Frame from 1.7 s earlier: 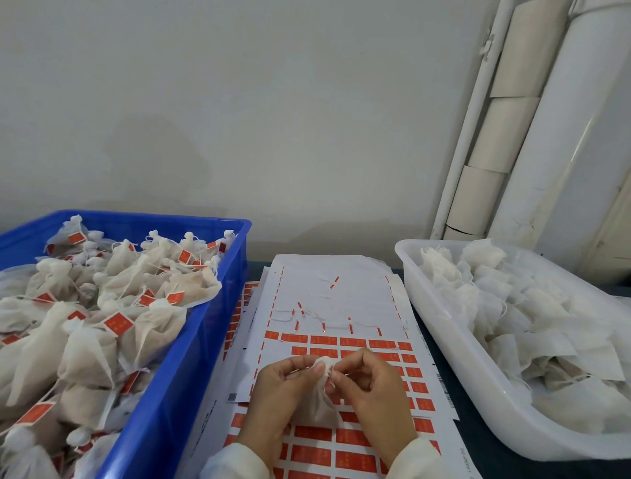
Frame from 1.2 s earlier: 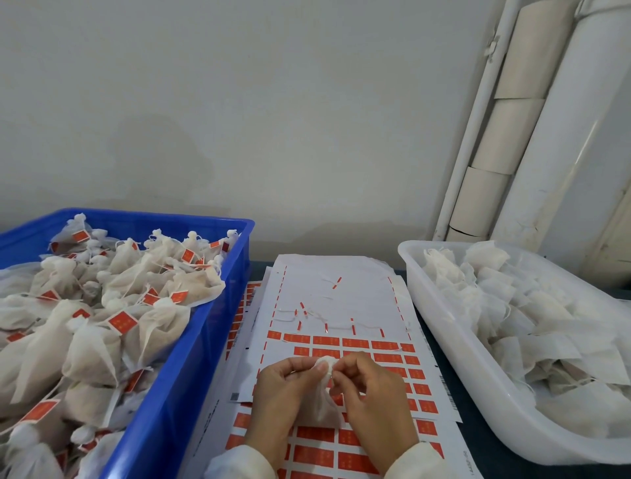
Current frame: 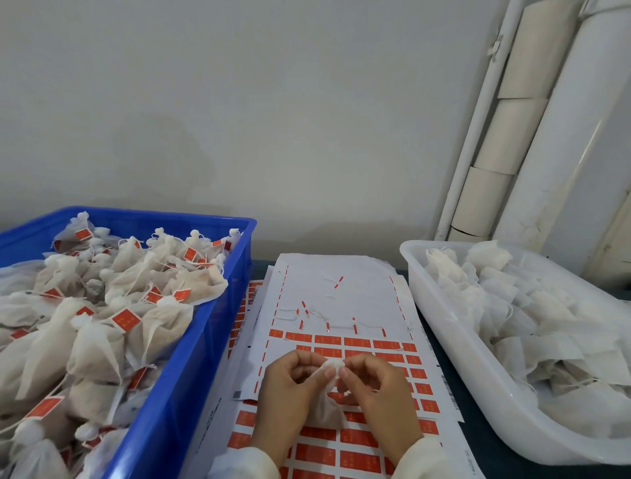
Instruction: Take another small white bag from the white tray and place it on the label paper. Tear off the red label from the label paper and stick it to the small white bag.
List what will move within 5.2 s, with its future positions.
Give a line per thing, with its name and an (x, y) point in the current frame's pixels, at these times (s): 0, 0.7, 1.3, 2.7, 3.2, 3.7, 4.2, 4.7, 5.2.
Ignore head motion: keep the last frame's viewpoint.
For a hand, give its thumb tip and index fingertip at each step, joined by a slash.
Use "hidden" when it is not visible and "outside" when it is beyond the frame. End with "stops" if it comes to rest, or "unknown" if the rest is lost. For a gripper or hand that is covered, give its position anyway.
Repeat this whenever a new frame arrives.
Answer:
small white drawstring bag: (325, 403) (322, 401) (323, 403) (317, 411) (296, 402) (263, 387) (263, 401) (263, 416) (269, 418)
red label: hidden hidden hidden hidden hidden (298, 357) (298, 357) (298, 357) (316, 354)
white sheet of red labels: (341, 338) (341, 338) (341, 338) (341, 338) (341, 338) (341, 338) (345, 334) (353, 347) (351, 340)
left hand: (331, 362)/(324, 358) (325, 359)/(319, 355) (327, 362)/(322, 358) (333, 359)/(330, 379) (304, 345)/(307, 362) (261, 348)/(260, 353) (238, 344)/(241, 350) (306, 365)/(290, 359) (302, 361)/(286, 350)
right hand: (335, 365)/(336, 365) (331, 367)/(337, 370) (332, 371)/(338, 382) (346, 361)/(350, 364) (333, 365)/(344, 354) (307, 404)/(315, 355) (335, 433)/(332, 392) (325, 454)/(324, 433) (299, 363)/(311, 357)

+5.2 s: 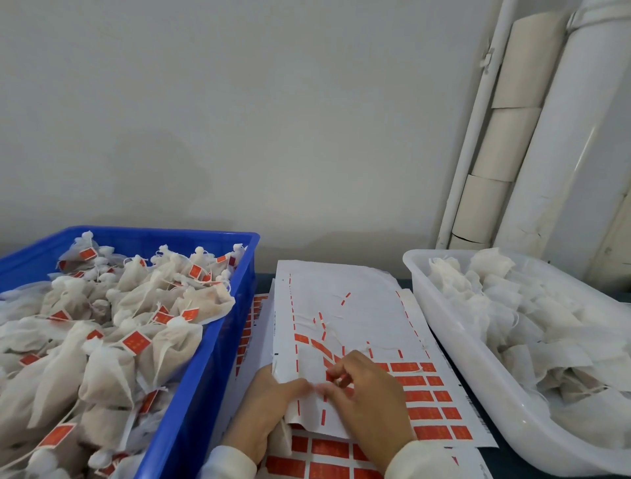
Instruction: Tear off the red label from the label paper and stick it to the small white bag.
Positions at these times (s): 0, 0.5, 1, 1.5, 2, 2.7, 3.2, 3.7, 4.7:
small white drawstring bag: (280, 438) (283, 439) (280, 440) (286, 444) (327, 401) (328, 436) (335, 433) (341, 431) (346, 430)
red label: (331, 376) (330, 378) (341, 382) (351, 380) (356, 373) (368, 347) (360, 348) (381, 353) (363, 367)
left hand: (311, 377)/(295, 367) (309, 375)/(292, 363) (303, 378)/(288, 368) (306, 351)/(299, 355) (342, 389)/(333, 366) (320, 347)/(358, 378) unknown
right hand: (308, 379)/(319, 373) (324, 369)/(329, 376) (351, 364)/(350, 375) (358, 361)/(356, 372) (365, 354)/(358, 364) (344, 373)/(346, 369) (340, 372)/(343, 377) (358, 370)/(360, 374) (360, 362)/(369, 354)

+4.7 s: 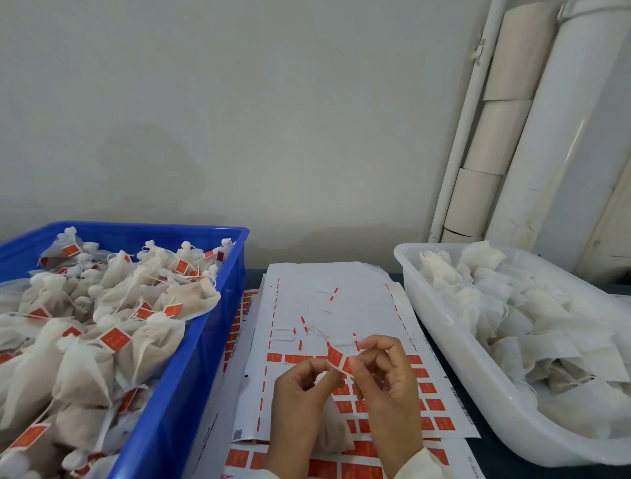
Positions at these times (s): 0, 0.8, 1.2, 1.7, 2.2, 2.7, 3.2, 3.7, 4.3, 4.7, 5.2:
red label: (340, 360) (344, 366) (344, 366) (343, 363) (344, 376) (349, 363) (344, 364) (340, 362) (349, 371) (353, 375) (352, 379)
left hand: (337, 364)/(344, 373) (339, 360)/(344, 362) (341, 362)/(347, 363) (338, 357)/(346, 361) (337, 358)/(347, 366) (338, 359)/(343, 368) (335, 354)/(340, 370) (330, 356)/(339, 370) (346, 369)/(339, 362) (346, 367)/(342, 371) (350, 371)/(346, 375)
right hand: (348, 356)/(357, 347) (345, 357)/(355, 352) (345, 357)/(357, 354) (346, 356)/(359, 353) (345, 361)/(342, 366) (355, 355)/(352, 361) (355, 358)/(350, 362) (343, 371)/(344, 368) (357, 363)/(353, 369) stops

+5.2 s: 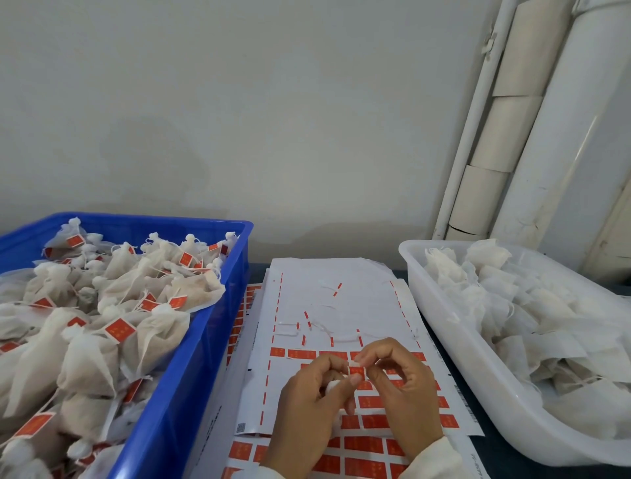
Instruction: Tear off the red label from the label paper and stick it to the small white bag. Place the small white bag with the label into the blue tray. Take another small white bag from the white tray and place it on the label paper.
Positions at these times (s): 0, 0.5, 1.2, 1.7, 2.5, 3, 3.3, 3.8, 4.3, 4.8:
small white drawstring bag: (336, 410) (334, 410) (327, 412) (319, 351) (27, 431) (23, 421) stops
small white drawstring bag: hidden hidden hidden hidden hidden hidden hidden hidden (510, 307) (362, 370)
red label: (356, 374) (347, 369) (336, 361) (332, 283) (78, 323) (56, 386) stops
left hand: (355, 366)/(351, 370) (350, 364)/(343, 376) (324, 344)/(341, 375) (333, 338)/(329, 334) (9, 410)/outside (48, 374)/(12, 343) (303, 371)/(276, 366) (376, 365)/(367, 362) (367, 360)/(364, 359) (354, 338)/(369, 337)
right hand: (365, 357)/(357, 368) (342, 367)/(348, 369) (337, 365)/(342, 375) (333, 284)/(335, 296) (59, 325)/(50, 338) (360, 314)/(353, 313) (592, 360)/(591, 364) (489, 332)/(458, 311) (499, 287)/(515, 288) (379, 331)/(369, 343)

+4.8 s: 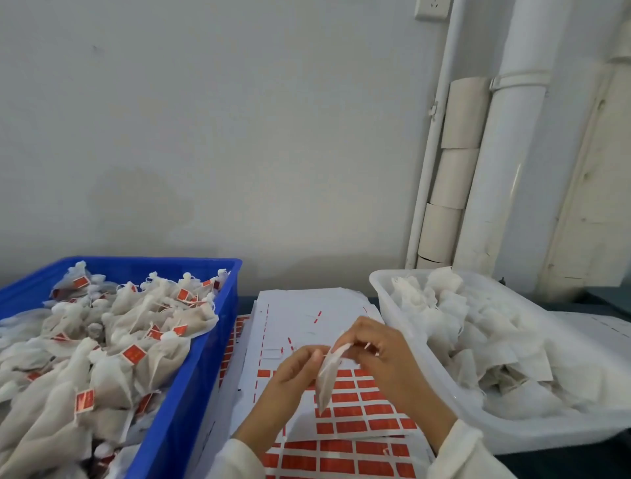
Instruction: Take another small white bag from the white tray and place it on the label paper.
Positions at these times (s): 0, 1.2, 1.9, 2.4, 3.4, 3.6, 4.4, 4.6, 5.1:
small white drawstring bag: (328, 377) (304, 399) (302, 402) (298, 397) (299, 391) (305, 409) (314, 411) stops
left hand: (322, 353)/(335, 352) (315, 364)/(315, 364) (317, 364)/(314, 371) (307, 364)/(305, 372) (309, 362)/(312, 364) (312, 386)/(321, 379) (314, 371)/(329, 380) (308, 374)/(323, 381) (311, 378)/(311, 377)
right hand: (341, 345)/(330, 353) (320, 375)/(323, 392) (326, 377)/(333, 395) (339, 370)/(348, 387) (307, 419)/(314, 424) (310, 420)/(306, 410) (321, 380)/(315, 380) (321, 384)/(313, 385) (322, 383)/(315, 389)

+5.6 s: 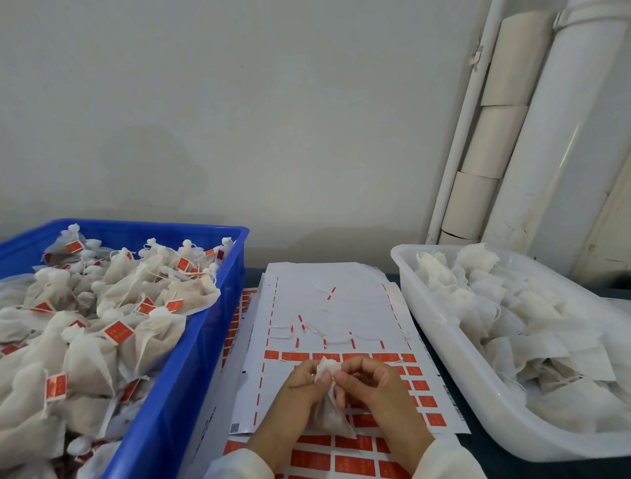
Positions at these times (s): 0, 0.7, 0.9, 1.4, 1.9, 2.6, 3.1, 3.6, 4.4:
left hand: (328, 367)/(335, 361) (338, 371)/(346, 370) (335, 367)/(346, 369) (328, 363)/(340, 373) (329, 369)/(321, 369) (328, 358)/(338, 360) (339, 368)/(341, 366) stops
right hand: (332, 375)/(333, 378) (335, 365)/(333, 370) (333, 370)/(337, 372) (330, 365)/(331, 367) (340, 353)/(335, 369) (340, 369)/(333, 379) (340, 376)/(344, 383) (350, 356)/(350, 352) (339, 371)/(342, 387)

